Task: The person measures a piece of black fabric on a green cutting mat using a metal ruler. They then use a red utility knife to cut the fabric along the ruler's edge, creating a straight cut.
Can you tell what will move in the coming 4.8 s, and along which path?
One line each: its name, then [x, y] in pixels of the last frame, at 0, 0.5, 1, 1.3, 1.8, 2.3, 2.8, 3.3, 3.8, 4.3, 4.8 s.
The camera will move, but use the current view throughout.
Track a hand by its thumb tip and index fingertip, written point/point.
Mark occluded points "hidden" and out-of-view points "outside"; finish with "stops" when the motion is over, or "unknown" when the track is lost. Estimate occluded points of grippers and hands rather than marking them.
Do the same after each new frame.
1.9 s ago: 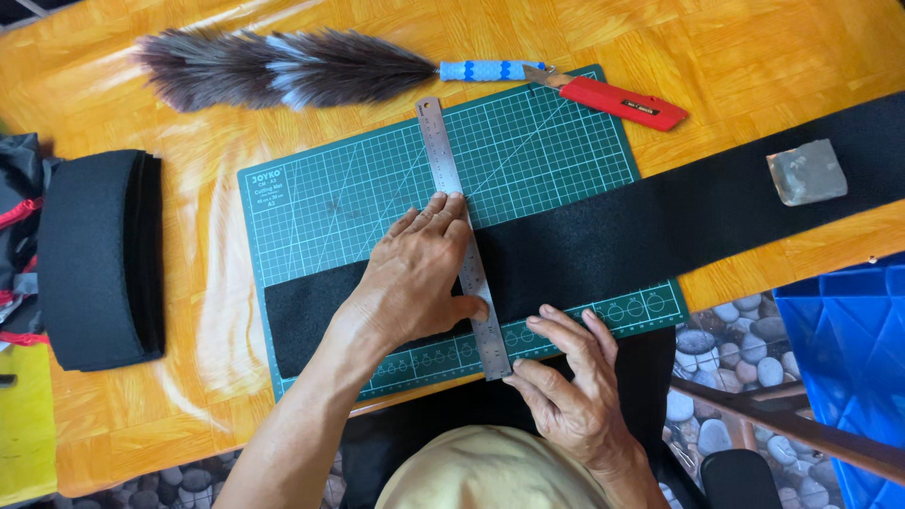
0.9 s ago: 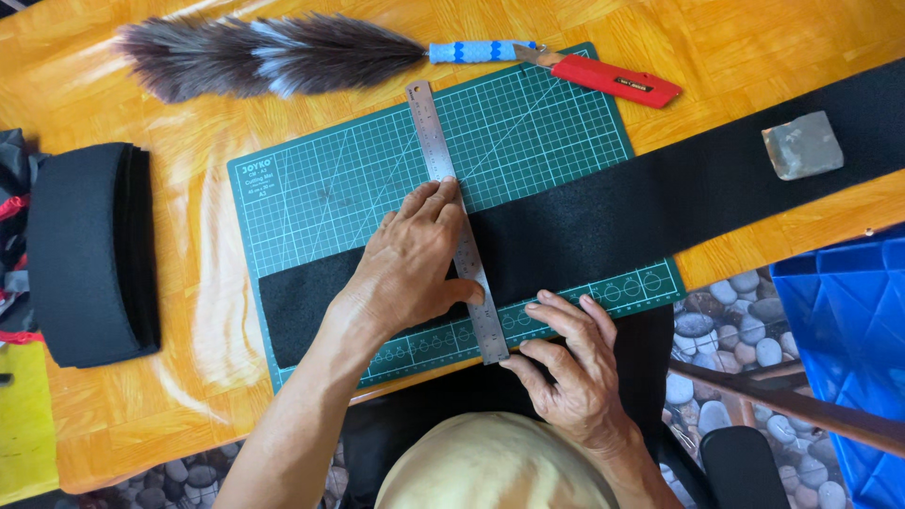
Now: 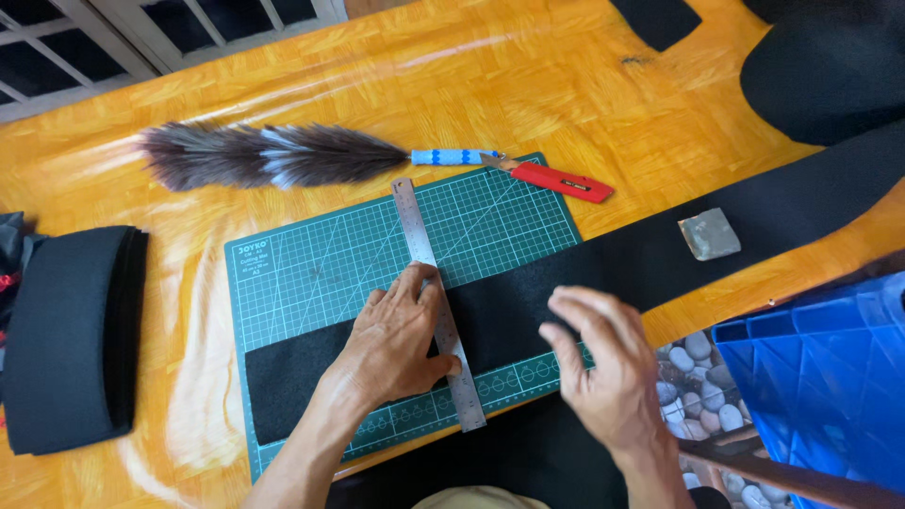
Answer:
red utility knife: [549, 178] [530, 173] [679, 188] [750, 238] [774, 239] [740, 267] [712, 301] [730, 274] [751, 283] [771, 291] [790, 299]
right hand: [544, 326]/[548, 301] [535, 189]/[532, 161] [678, 203]/[690, 147] [770, 258]/[746, 215] [766, 250]/[776, 228] [778, 274]/[761, 287] [713, 321]/[712, 292] [742, 273]/[732, 242] [766, 275]/[752, 222] [758, 288]/[754, 263] [777, 307]/[765, 260]

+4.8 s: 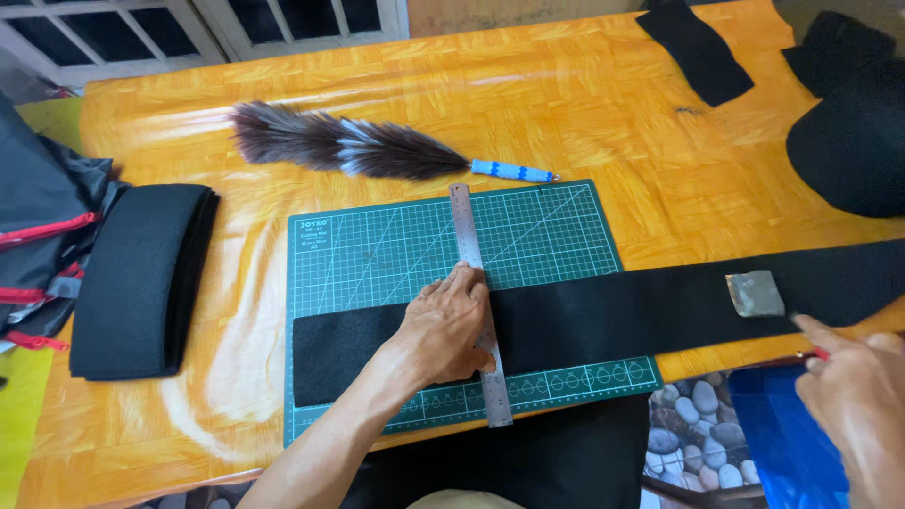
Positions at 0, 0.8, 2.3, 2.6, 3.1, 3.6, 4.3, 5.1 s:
red utility knife: [819, 351] [732, 346] [538, 338] [534, 337] [535, 329] [631, 360] [626, 362] [559, 329]
right hand: [805, 357]/[798, 310] [740, 294]/[725, 278] [532, 363]/[540, 306] [532, 356]/[532, 301] [530, 346]/[534, 296] [624, 363]/[648, 313] [620, 366]/[642, 315] [546, 358]/[568, 297]

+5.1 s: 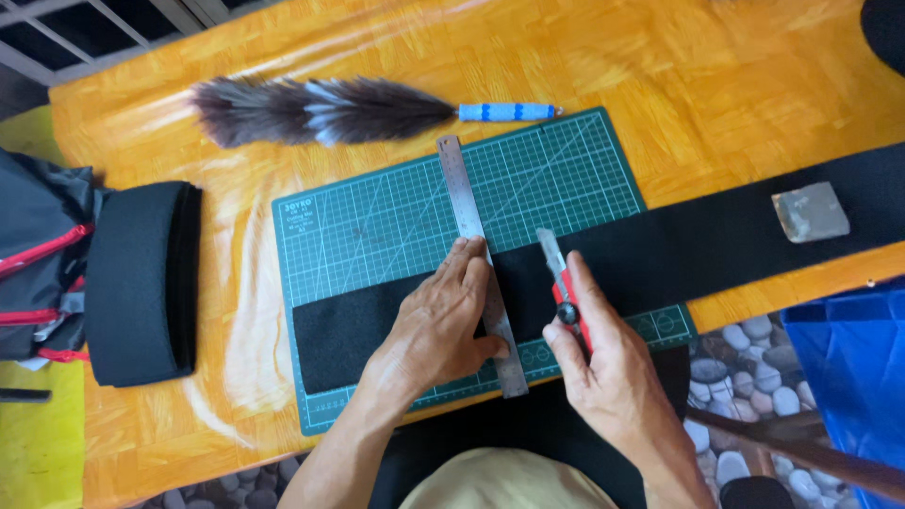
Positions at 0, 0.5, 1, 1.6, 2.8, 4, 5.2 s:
red utility knife: [566, 300] [545, 258] [534, 251] [537, 248] [568, 204] [558, 395] [561, 387]
left hand: [499, 362]/[482, 281] [501, 361]/[486, 289] [511, 356]/[491, 274] [512, 353]/[490, 272] [506, 346]/[485, 274] [495, 325]/[480, 244] [504, 316]/[488, 241]
right hand: [553, 333]/[574, 261] [526, 278]/[543, 244] [519, 274]/[543, 251] [516, 273]/[547, 235] [558, 234]/[581, 190] [520, 409]/[538, 413] [514, 403]/[522, 413]

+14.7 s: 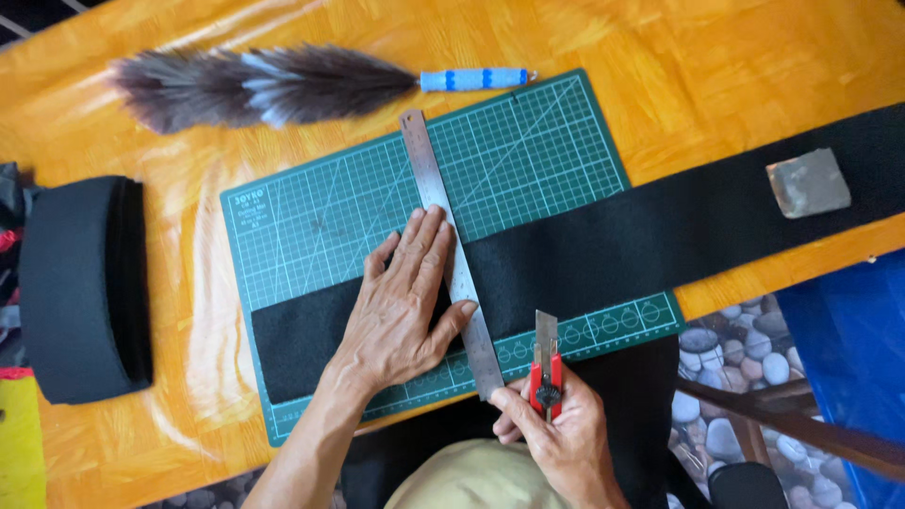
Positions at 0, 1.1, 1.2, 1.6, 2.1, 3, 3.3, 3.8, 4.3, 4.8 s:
left hand: [470, 305]/[450, 228] [472, 308]/[452, 229] [472, 308]/[452, 229] [472, 308]/[452, 230] [472, 308]/[452, 229] [471, 306]/[452, 230] [471, 307]/[452, 231] [470, 306]/[457, 238] [473, 307]/[457, 246] [472, 310]/[459, 249]

